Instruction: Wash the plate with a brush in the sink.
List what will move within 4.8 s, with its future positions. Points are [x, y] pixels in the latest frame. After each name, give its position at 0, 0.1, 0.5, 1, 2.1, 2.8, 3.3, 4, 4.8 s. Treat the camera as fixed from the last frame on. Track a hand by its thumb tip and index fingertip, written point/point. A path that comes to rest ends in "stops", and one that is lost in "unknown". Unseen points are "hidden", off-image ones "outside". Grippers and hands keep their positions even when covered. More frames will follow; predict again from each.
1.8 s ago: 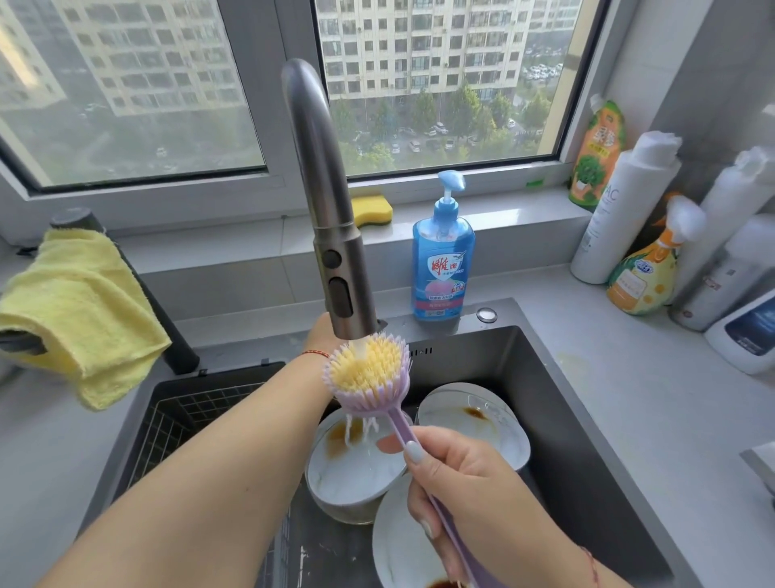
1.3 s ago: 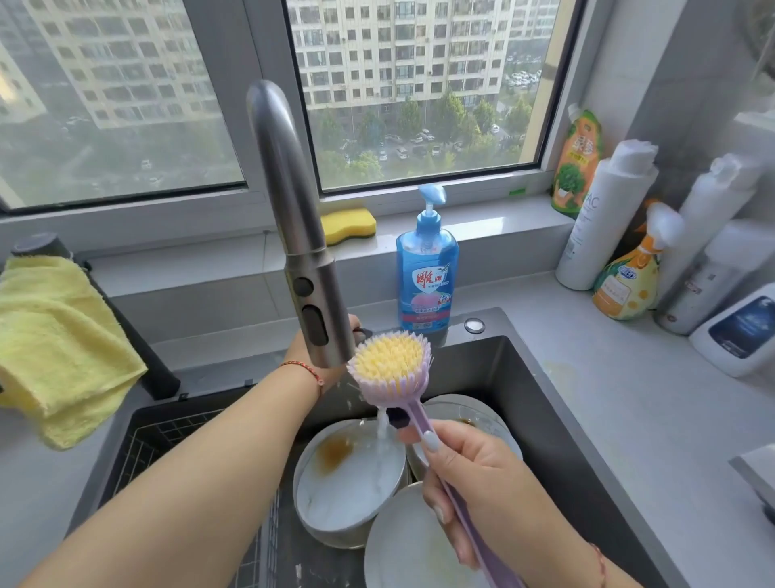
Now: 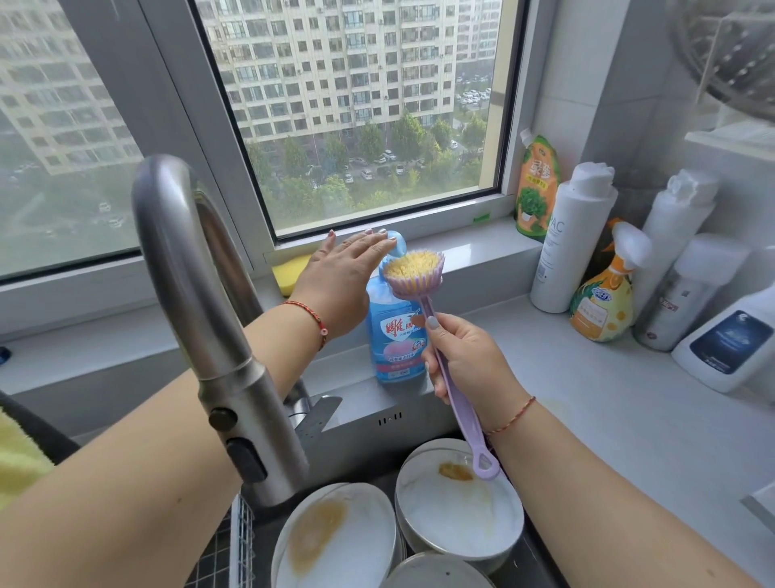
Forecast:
purple dish brush: [432, 325] [432, 325] [432, 325] [438, 333] outside outside outside outside [431, 573]
white marbled plate: [337, 543] [337, 543] [337, 543] [337, 543] [336, 542] [347, 533] [382, 569] [397, 570] [407, 575]
left hand: [352, 277]/[389, 223] [352, 277]/[389, 222] [354, 279]/[389, 224] [352, 279]/[391, 225] outside outside outside outside outside
right hand: [428, 315]/[408, 316] [429, 314]/[409, 315] [426, 316]/[408, 316] [434, 328]/[413, 322] outside/[454, 582] outside/[436, 584] outside outside [436, 576]/[407, 540]

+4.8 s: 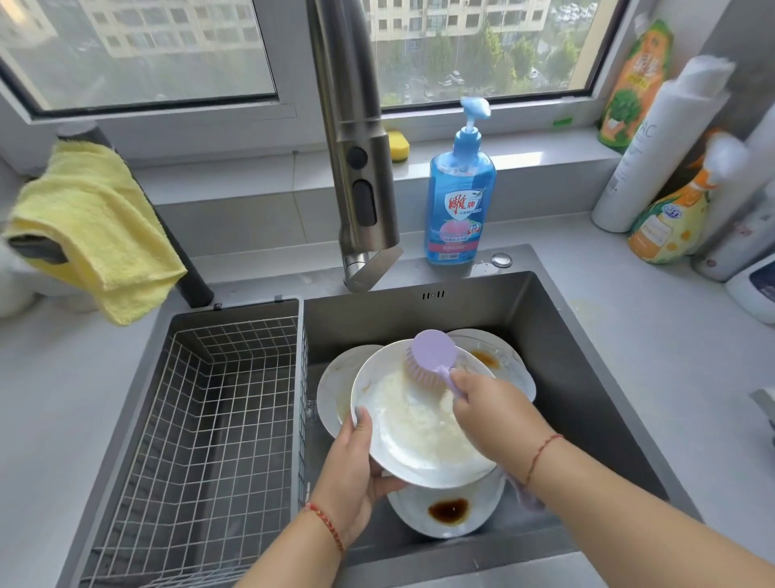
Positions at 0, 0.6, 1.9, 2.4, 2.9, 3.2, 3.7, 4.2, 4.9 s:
purple dish brush: [458, 389] [469, 393] [487, 431] [497, 417] [501, 393] [495, 396] [492, 393] [464, 386] [418, 393]
white marbled plate: [426, 413] [419, 412] [416, 405] [408, 402] [419, 410] [419, 414] [416, 413] [402, 409] [396, 408]
left hand: [366, 403]/[389, 399] [359, 402]/[378, 392] [361, 398]/[373, 385] [352, 398]/[364, 384] [355, 402]/[382, 406] [355, 406]/[375, 416] [407, 481]/[415, 448] [401, 426]/[382, 408] [396, 430]/[380, 391]
right hand: [462, 389]/[441, 367] [484, 404]/[458, 363] [496, 436]/[473, 419] [512, 424]/[488, 397] [481, 422]/[480, 415] [481, 426]/[485, 417] [464, 408]/[470, 409] [475, 396]/[446, 355] [440, 406]/[398, 356]

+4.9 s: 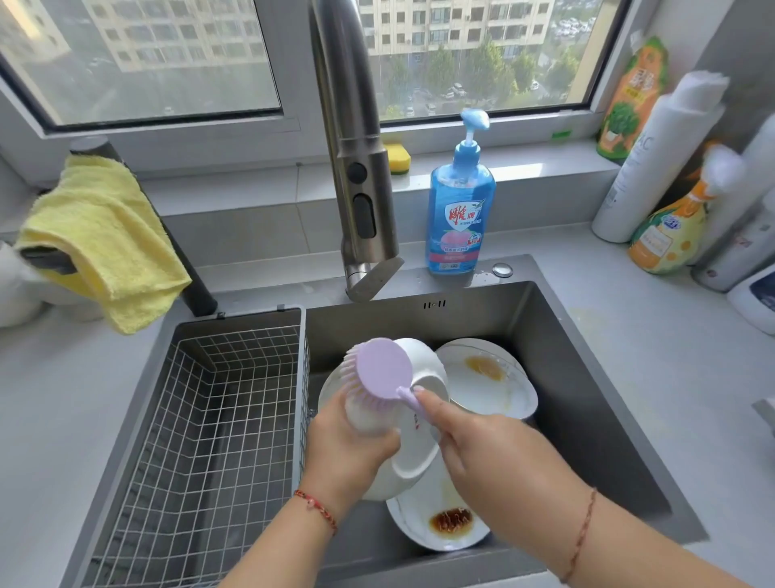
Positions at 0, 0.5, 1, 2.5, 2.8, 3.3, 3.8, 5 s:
purple dish brush: [418, 402] [409, 414] [494, 405] [413, 411] [474, 385] [489, 382] [493, 389] [496, 362]
white marbled plate: [396, 417] [400, 417] [400, 391] [387, 409] [383, 406] [387, 402] [389, 416] [396, 424]
left hand: [396, 440]/[380, 400] [405, 436]/[386, 392] [391, 416]/[364, 377] [383, 395]/[369, 388] [386, 420]/[358, 402] [393, 422]/[363, 398] [394, 432]/[363, 401] [391, 438]/[370, 409]
right hand: [440, 416]/[398, 365] [433, 429]/[387, 377] [467, 389]/[468, 411] [430, 431]/[406, 386] [480, 392]/[452, 355] [493, 387]/[466, 356] [495, 399]/[477, 381] [499, 372]/[479, 358]

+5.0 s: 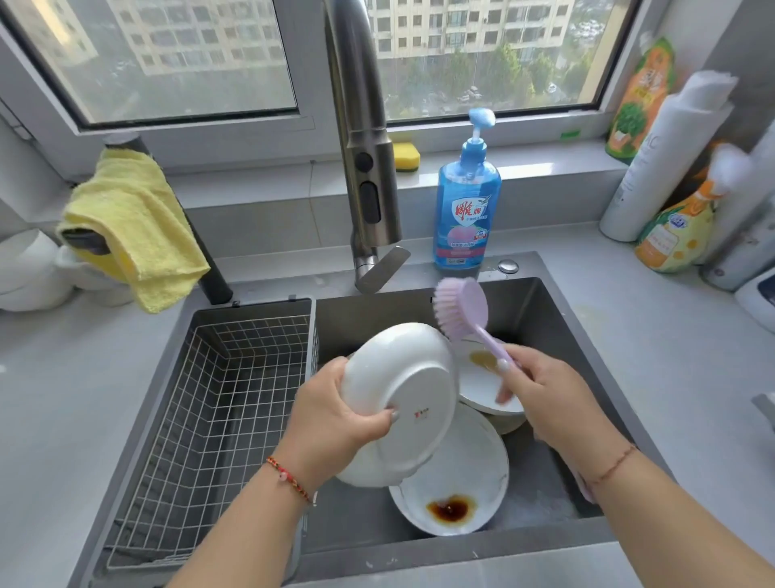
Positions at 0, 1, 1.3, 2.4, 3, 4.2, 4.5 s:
purple dish brush: [495, 348] [400, 407] [492, 378] [478, 408] [470, 391] [454, 384] [455, 385]
white marbled plate: [397, 404] [392, 403] [384, 399] [319, 353] [287, 303] [288, 283] [286, 281]
left hand: [393, 417]/[373, 388] [387, 383]/[374, 376] [384, 409]/[359, 382] [294, 404]/[274, 395] [277, 340]/[285, 342] [288, 340]/[302, 325] [284, 349]/[297, 322]
right hand: [498, 358]/[479, 344] [417, 427]/[376, 374] [500, 385]/[483, 380] [487, 413]/[455, 401] [483, 403]/[456, 387] [462, 399]/[441, 375] [464, 397]/[445, 373]

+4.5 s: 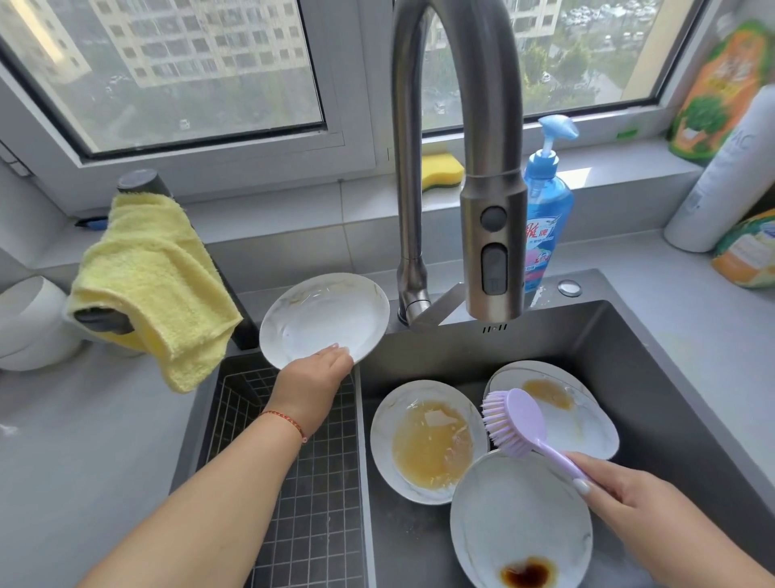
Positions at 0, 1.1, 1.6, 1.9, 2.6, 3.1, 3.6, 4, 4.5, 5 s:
purple dish brush: [556, 457] [620, 465] [667, 476] [688, 472] [630, 448] [591, 480] [564, 452] [547, 536] [517, 487] [594, 527]
white marbled plate: [553, 413] [553, 413] [553, 413] [547, 411] [536, 436] [512, 461] [525, 471] [530, 476] [533, 474] [502, 448]
left hand: [326, 399]/[340, 368] [448, 433]/[451, 425] [498, 425]/[504, 428] [504, 427]/[511, 431] [497, 483]/[498, 444] [465, 476]/[455, 442] [449, 464]/[469, 449] [453, 459]/[475, 449] [445, 456]/[478, 447] [436, 446]/[446, 426]
right hand: [569, 472]/[541, 442] [637, 482]/[603, 453] [680, 491]/[648, 469] [699, 487]/[670, 473] [656, 473]/[625, 468] [620, 500]/[561, 443] [583, 461]/[547, 425] [558, 537]/[505, 489] [538, 490]/[488, 447] [620, 536]/[551, 491]

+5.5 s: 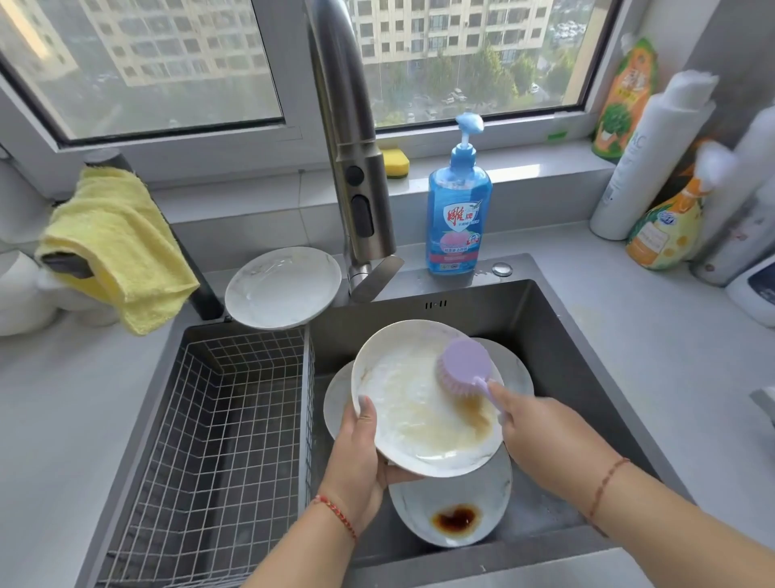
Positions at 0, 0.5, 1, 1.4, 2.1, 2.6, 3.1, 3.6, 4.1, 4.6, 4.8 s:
purple dish brush: [493, 396] [484, 446] [437, 426] [481, 461] [521, 394] [522, 426] [499, 433] [474, 399] [499, 398] [506, 400] [504, 433]
white marbled plate: [429, 398] [410, 386] [445, 420] [418, 402] [441, 419] [452, 428] [420, 426] [415, 431] [407, 425] [403, 428] [388, 405]
left hand: [369, 393]/[386, 383] [349, 387]/[366, 374] [381, 404]/[400, 397] [364, 396]/[373, 381] [370, 404]/[405, 411] [418, 429]/[395, 406] [420, 477]/[428, 460] [419, 433]/[399, 414] [409, 436]/[382, 416] [402, 440]/[380, 414] [390, 417]/[358, 385]
right hand: [511, 408]/[477, 358] [501, 451]/[453, 415] [444, 433]/[410, 400] [499, 474]/[455, 435] [494, 406]/[509, 408] [500, 438]/[492, 435] [469, 403]/[462, 427] [482, 408]/[460, 370] [507, 401]/[470, 376] [517, 402]/[484, 392] [496, 421]/[492, 440]

